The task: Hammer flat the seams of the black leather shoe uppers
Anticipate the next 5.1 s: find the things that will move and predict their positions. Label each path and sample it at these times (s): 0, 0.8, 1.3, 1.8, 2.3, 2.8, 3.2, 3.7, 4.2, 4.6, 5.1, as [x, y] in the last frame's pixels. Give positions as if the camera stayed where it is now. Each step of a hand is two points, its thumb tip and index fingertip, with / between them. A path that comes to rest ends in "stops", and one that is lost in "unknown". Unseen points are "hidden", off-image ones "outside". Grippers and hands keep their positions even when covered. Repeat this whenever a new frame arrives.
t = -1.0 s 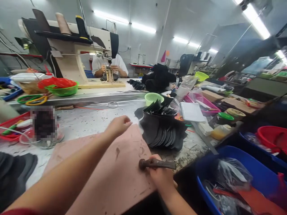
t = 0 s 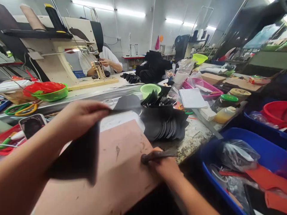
hammer with wooden handle: [157, 155] [136, 156] [135, 158] [133, 157] [137, 157] [134, 167] [130, 170] [125, 184] [118, 199] [117, 199] [111, 214]
black leather shoe upper: [96, 128] [130, 208] [133, 214] [132, 212] [132, 213] outside outside outside outside outside outside
left hand: [110, 112]/[109, 109] [127, 177]/[130, 170] [128, 178]/[132, 170] [128, 177]/[132, 172] [125, 179]/[129, 179] [121, 188]/[125, 187] [118, 195]/[122, 196] [111, 207]/[116, 206] outside outside outside
right hand: [156, 160]/[150, 157] [139, 157]/[138, 159] [139, 157]/[138, 160] [136, 159]/[137, 161] [139, 158]/[138, 158] [136, 167]/[134, 168] [134, 176]/[133, 178] [128, 186]/[127, 187] [121, 196]/[119, 197] [119, 199]/[118, 204] [113, 210]/[112, 214]

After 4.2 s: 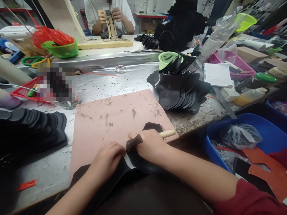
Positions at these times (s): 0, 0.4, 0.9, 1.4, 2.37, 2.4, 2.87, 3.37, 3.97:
hammer with wooden handle: [134, 142] [133, 141] [129, 149] [127, 150] [113, 157] [113, 157] [103, 160] [95, 166] [81, 164]
black leather shoe upper: [130, 164] [127, 168] [123, 172] [119, 175] [110, 186] [110, 186] [103, 192] [100, 195] [103, 196]
left hand: [121, 152]/[124, 156] [117, 154]/[122, 157] [113, 159]/[120, 159] [108, 162]/[114, 164] [90, 170]/[101, 172] [89, 170]/[101, 171] [80, 176]/[92, 177] [70, 191]/[85, 182] [62, 202]/[81, 186]
right hand: [137, 139]/[134, 141] [136, 142]/[134, 145] [131, 147]/[130, 150] [126, 148]/[124, 149] [113, 159]/[113, 161] [112, 159]/[112, 161] [104, 165]/[103, 167] [96, 167]/[96, 168] [85, 166]/[85, 168]

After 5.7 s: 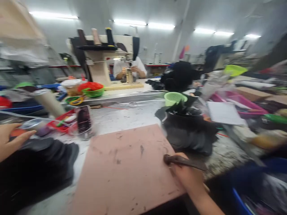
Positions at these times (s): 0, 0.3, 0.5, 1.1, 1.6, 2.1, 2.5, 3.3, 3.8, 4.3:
hammer with wooden handle: [183, 161] [182, 160] [181, 160] [194, 163] [172, 157] [170, 155] [169, 153] [165, 165] [160, 175] [156, 181]
black leather shoe upper: [182, 124] [182, 124] [177, 132] [152, 180] [155, 201] [161, 204] [160, 203] [157, 207] [154, 208] [147, 213]
right hand: [176, 161]/[173, 159] [177, 159]/[173, 155] [177, 160]/[172, 155] [189, 164]/[186, 163] [176, 160]/[172, 159] [174, 155]/[170, 158] [172, 156]/[170, 158] [168, 166]/[165, 170] [164, 174]/[161, 175] [157, 180]/[156, 184]

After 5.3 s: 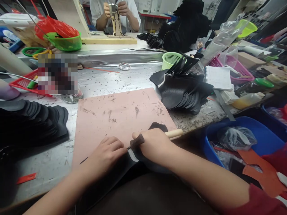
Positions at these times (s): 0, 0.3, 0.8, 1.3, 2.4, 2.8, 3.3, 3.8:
hammer with wooden handle: [137, 142] [132, 145] [131, 148] [119, 155] [102, 155] [90, 155] [91, 147] [176, 114]
black leather shoe upper: [130, 162] [128, 165] [122, 170] [114, 177] [97, 188] [100, 186] [110, 181] [99, 152]
left hand: [121, 151]/[128, 153] [118, 152]/[126, 154] [111, 155]/[117, 159] [100, 159]/[109, 162] [81, 171]/[92, 171] [70, 185]/[87, 176] [90, 173]/[96, 171] [100, 140]/[100, 143]
right hand: [140, 142]/[138, 145] [137, 143]/[134, 147] [133, 148]/[129, 150] [121, 151]/[120, 154] [106, 156]/[103, 160] [95, 157]/[94, 160] [94, 150]/[92, 150] [168, 116]/[166, 117]

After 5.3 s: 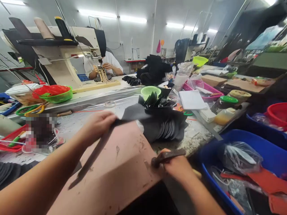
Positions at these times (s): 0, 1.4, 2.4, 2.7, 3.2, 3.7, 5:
hammer with wooden handle: hidden [147, 149] [143, 160] [140, 165] [135, 175] [131, 182] [116, 201]
black leather shoe upper: [114, 125] [142, 197] [138, 205] [137, 206] outside outside outside
left hand: [116, 118]/[117, 125] [139, 168]/[144, 166] [133, 177]/[135, 182] [128, 182]/[132, 186] [119, 195]/[126, 197] [113, 201]/[119, 205] [100, 208]/[108, 213]

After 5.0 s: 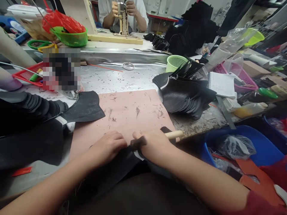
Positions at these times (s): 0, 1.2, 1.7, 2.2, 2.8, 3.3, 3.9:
hammer with wooden handle: [138, 143] [121, 140] [112, 140] [102, 141] [96, 136] [181, 117] [176, 121]
black leather shoe upper: [131, 162] [116, 167] [112, 168] [112, 171] [126, 168] [51, 115] hidden
left hand: [122, 145]/[127, 150] [102, 149]/[107, 154] [96, 150]/[100, 155] [81, 162]/[95, 160] [121, 176]/[116, 169] [17, 128]/[56, 111] [141, 87]/[139, 88]
right hand: [142, 139]/[138, 141] [122, 143]/[119, 145] [115, 143]/[111, 144] [106, 143]/[104, 146] [98, 143]/[98, 142] [171, 119]/[169, 122] [173, 119]/[166, 119]

